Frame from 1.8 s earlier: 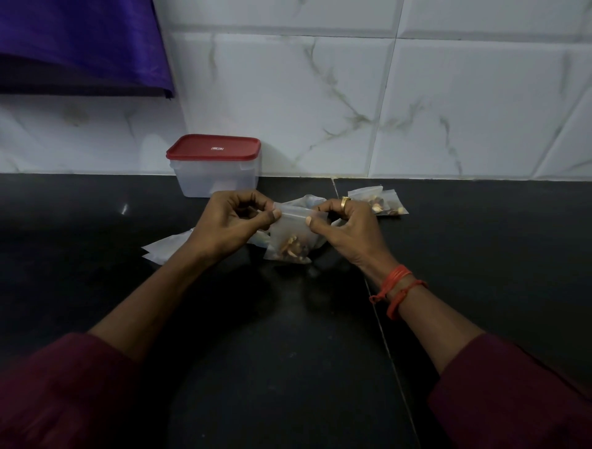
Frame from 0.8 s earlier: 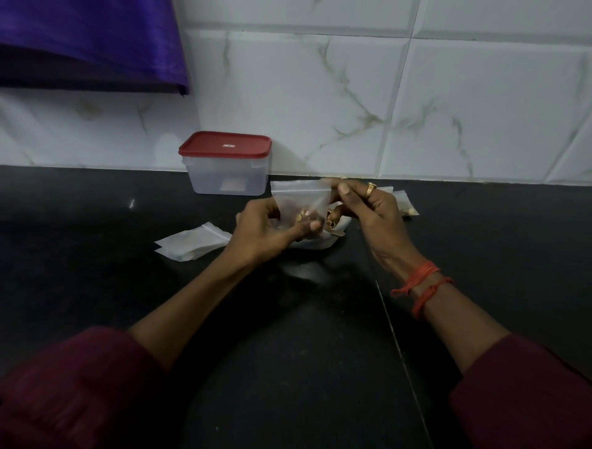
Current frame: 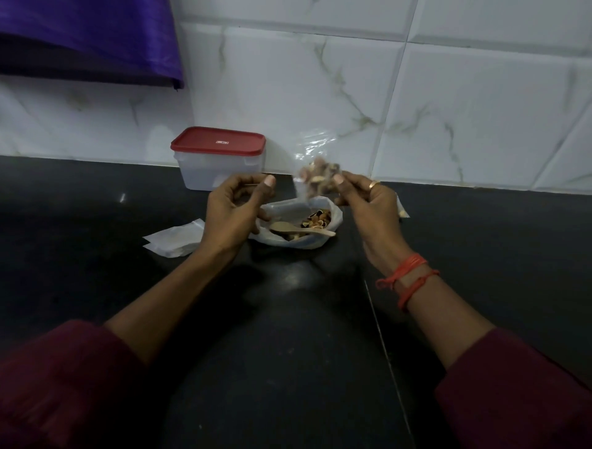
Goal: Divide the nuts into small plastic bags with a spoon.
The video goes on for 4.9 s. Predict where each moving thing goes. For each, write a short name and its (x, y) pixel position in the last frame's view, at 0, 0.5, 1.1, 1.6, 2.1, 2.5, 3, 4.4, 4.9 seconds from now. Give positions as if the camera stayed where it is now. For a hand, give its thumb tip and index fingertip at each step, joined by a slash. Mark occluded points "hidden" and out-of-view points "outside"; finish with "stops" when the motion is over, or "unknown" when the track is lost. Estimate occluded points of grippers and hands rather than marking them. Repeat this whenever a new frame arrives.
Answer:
small zip bag of nuts: (316, 170) (356, 198) (357, 206) stops
small clear zip bag: (177, 237) (177, 237) (177, 237) (186, 243) (190, 240) (183, 243) (175, 245) (279, 194) (287, 208)
left hand: (268, 181)/(266, 179) (266, 191)/(263, 181) (224, 179)/(222, 177) (223, 243)/(203, 210) (222, 241)/(209, 203) (217, 246)/(211, 211) (207, 224)/(207, 220) (285, 204)/(285, 207) (288, 207)/(286, 214)
right hand: (336, 180)/(335, 176) (365, 193)/(371, 199) (311, 206)/(302, 200) (304, 226)/(288, 215) (296, 227)/(285, 213) (293, 229)/(285, 213) (291, 229)/(283, 218) (283, 221)/(292, 199) (290, 215)/(295, 203)

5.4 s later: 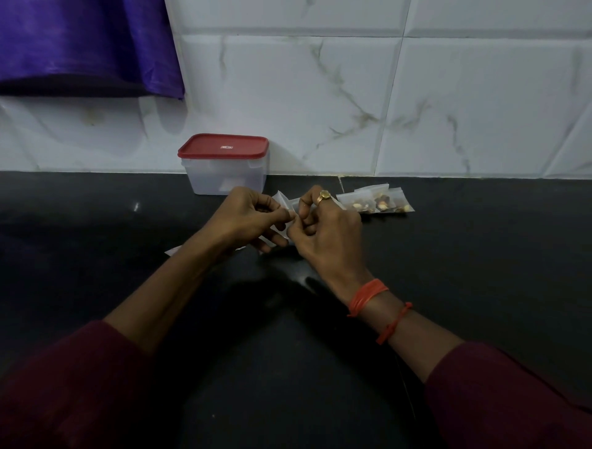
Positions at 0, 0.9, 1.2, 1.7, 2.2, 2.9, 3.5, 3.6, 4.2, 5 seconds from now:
small clear zip bag: (285, 212) (284, 215) (292, 217) (286, 215) (283, 210) (277, 204) (267, 200) (267, 198) (266, 200) (266, 208)
small wooden spoon: (291, 229) (291, 229) (291, 229) (291, 229) (291, 229) (291, 229) (302, 227) (301, 225) (302, 203) (329, 200)
left hand: (290, 214)/(287, 223) (292, 224)/(287, 230) (300, 228)/(292, 236) (291, 245)/(296, 184) (278, 236)/(284, 182) (296, 227)/(283, 177) (287, 209)/(275, 175) (285, 208)/(273, 172) (282, 209)/(274, 174) (281, 209)/(275, 180)
right hand: (298, 218)/(304, 215) (308, 221)/(300, 220) (314, 218)/(296, 211) (303, 225)/(291, 203) (306, 221)/(301, 212) (319, 201)/(311, 194) (316, 220)/(325, 221) (311, 217)/(318, 214) (295, 195)/(295, 197) (339, 187)/(332, 191)

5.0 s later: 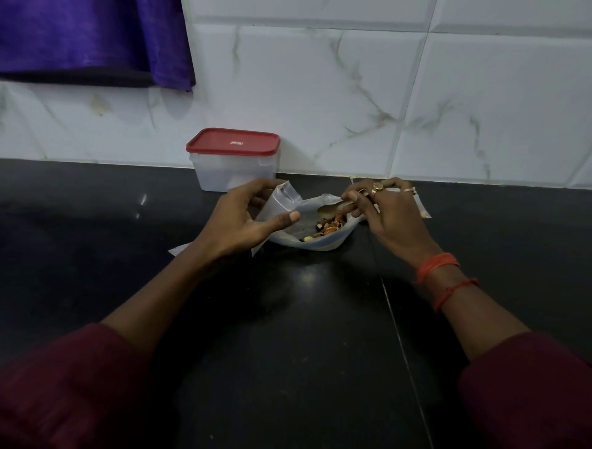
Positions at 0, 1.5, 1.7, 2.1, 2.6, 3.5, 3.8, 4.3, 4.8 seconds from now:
small wooden spoon: (344, 205) (330, 214) (327, 215) (332, 195) (302, 182) (340, 210) (331, 216) (325, 217) (327, 191)
left hand: (292, 211)/(286, 180) (295, 211)/(290, 184) (296, 213)/(289, 185) (290, 218)/(277, 184) (288, 206)/(273, 178) (291, 218)/(276, 182) (288, 224)/(275, 182) (289, 220)/(277, 183) (293, 224)/(280, 185)
right hand: (354, 190)/(346, 194) (350, 194)/(337, 206) (349, 199)/(337, 209) (366, 187)/(354, 192) (313, 183)/(309, 175) (360, 185)/(347, 198) (346, 197)/(335, 209) (347, 203)/(336, 211) (358, 177)/(345, 182)

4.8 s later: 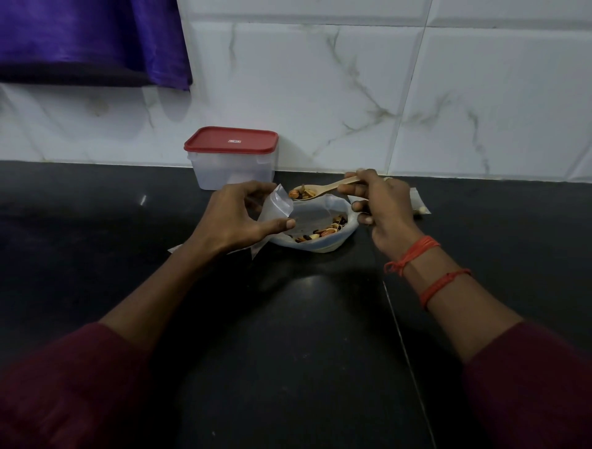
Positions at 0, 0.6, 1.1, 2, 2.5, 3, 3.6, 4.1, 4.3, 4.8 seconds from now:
small wooden spoon: (326, 188) (301, 179) (336, 194) (331, 213) (325, 215) (332, 198) (309, 193) (345, 193) (337, 204) (345, 209)
right hand: (357, 173)/(344, 179) (316, 173)/(306, 173) (347, 173)/(339, 186) (352, 195)/(337, 204) (345, 204)/(333, 209) (362, 193)/(350, 194) (329, 178)/(312, 183) (359, 176)/(355, 191) (343, 196)/(343, 198) (354, 185)/(351, 202)

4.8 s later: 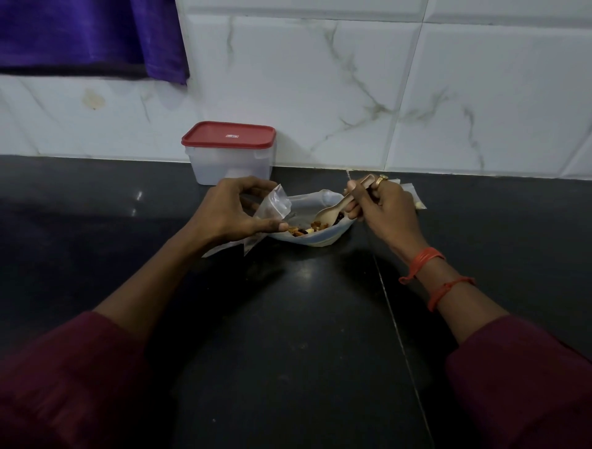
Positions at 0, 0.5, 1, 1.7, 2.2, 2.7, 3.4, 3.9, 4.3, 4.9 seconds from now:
small wooden spoon: (342, 204) (334, 212) (343, 204) (317, 188) (306, 183) (336, 177) (306, 217) (345, 188) (343, 203) (323, 211)
left hand: (285, 223)/(277, 182) (286, 222)/(279, 182) (289, 222)/(280, 182) (292, 220)/(284, 180) (285, 226)/(278, 181) (280, 207)/(275, 176) (280, 211)/(272, 179) stops
right hand: (351, 180)/(348, 196) (348, 194)/(341, 209) (365, 191)/(358, 199) (332, 171)/(321, 184) (319, 176)/(311, 177) (361, 159)/(345, 173) (307, 205)/(307, 204) (354, 171)/(353, 190) (354, 183)/(347, 201) (336, 198)/(329, 212)

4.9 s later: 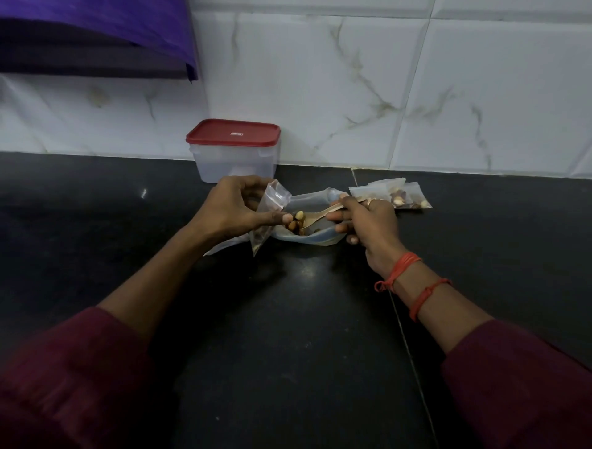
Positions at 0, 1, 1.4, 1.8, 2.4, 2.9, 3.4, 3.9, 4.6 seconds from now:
small clear zip bag: (269, 210) (273, 211) (274, 208) (282, 204) (292, 218) (304, 229) (307, 217) (319, 221) (316, 222)
small wooden spoon: (327, 210) (311, 181) (343, 189) (334, 208) hidden hidden hidden hidden hidden
left hand: (285, 213)/(276, 179) (291, 214)/(283, 181) (292, 209)/(282, 173) (302, 198)/(290, 165) (314, 210)/(298, 177) (303, 214)/(298, 197) (294, 199)/(293, 192) (310, 201)/(305, 196) (308, 201)/(303, 197)
right hand: (341, 196)/(333, 211) (324, 173)/(313, 173) (362, 176)/(355, 188) (340, 190)/(349, 202) (305, 202)/(308, 200) (330, 211)/(328, 209) (333, 200)/(331, 180) (317, 202)/(316, 195) (316, 205)/(317, 199)

